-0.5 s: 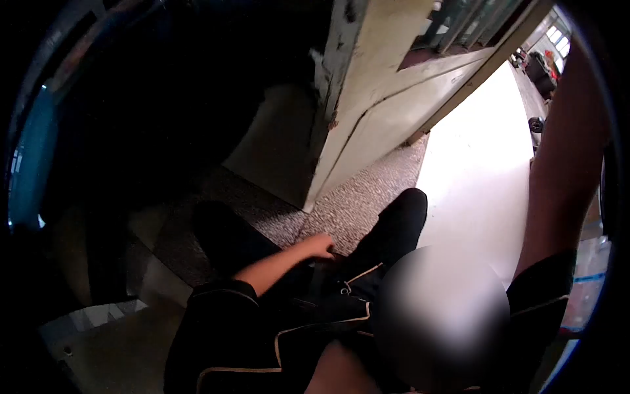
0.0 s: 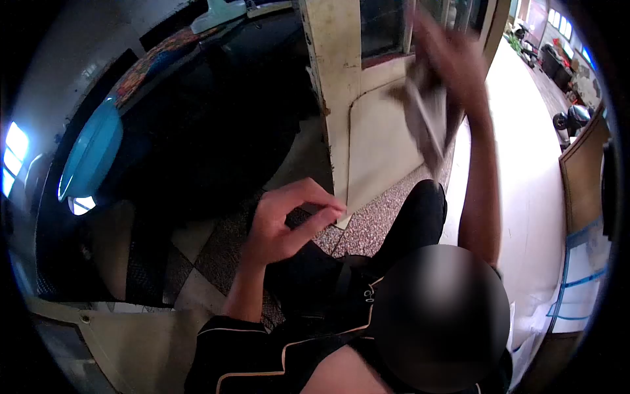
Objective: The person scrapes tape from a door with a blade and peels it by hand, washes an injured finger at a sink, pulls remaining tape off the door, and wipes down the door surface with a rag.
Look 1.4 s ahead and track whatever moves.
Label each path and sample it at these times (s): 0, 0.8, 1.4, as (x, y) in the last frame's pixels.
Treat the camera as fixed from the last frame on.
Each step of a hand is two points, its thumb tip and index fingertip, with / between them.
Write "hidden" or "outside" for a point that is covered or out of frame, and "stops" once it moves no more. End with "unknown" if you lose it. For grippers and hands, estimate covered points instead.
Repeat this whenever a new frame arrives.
gray rag: (430, 110) (392, 179) (385, 127)
left hand: (338, 216)/(343, 207) (403, 129)/(404, 141) (370, 123)/(371, 113)
right hand: (411, 34)/(425, 63) (388, 180)/(399, 183) (404, 130)/(406, 115)

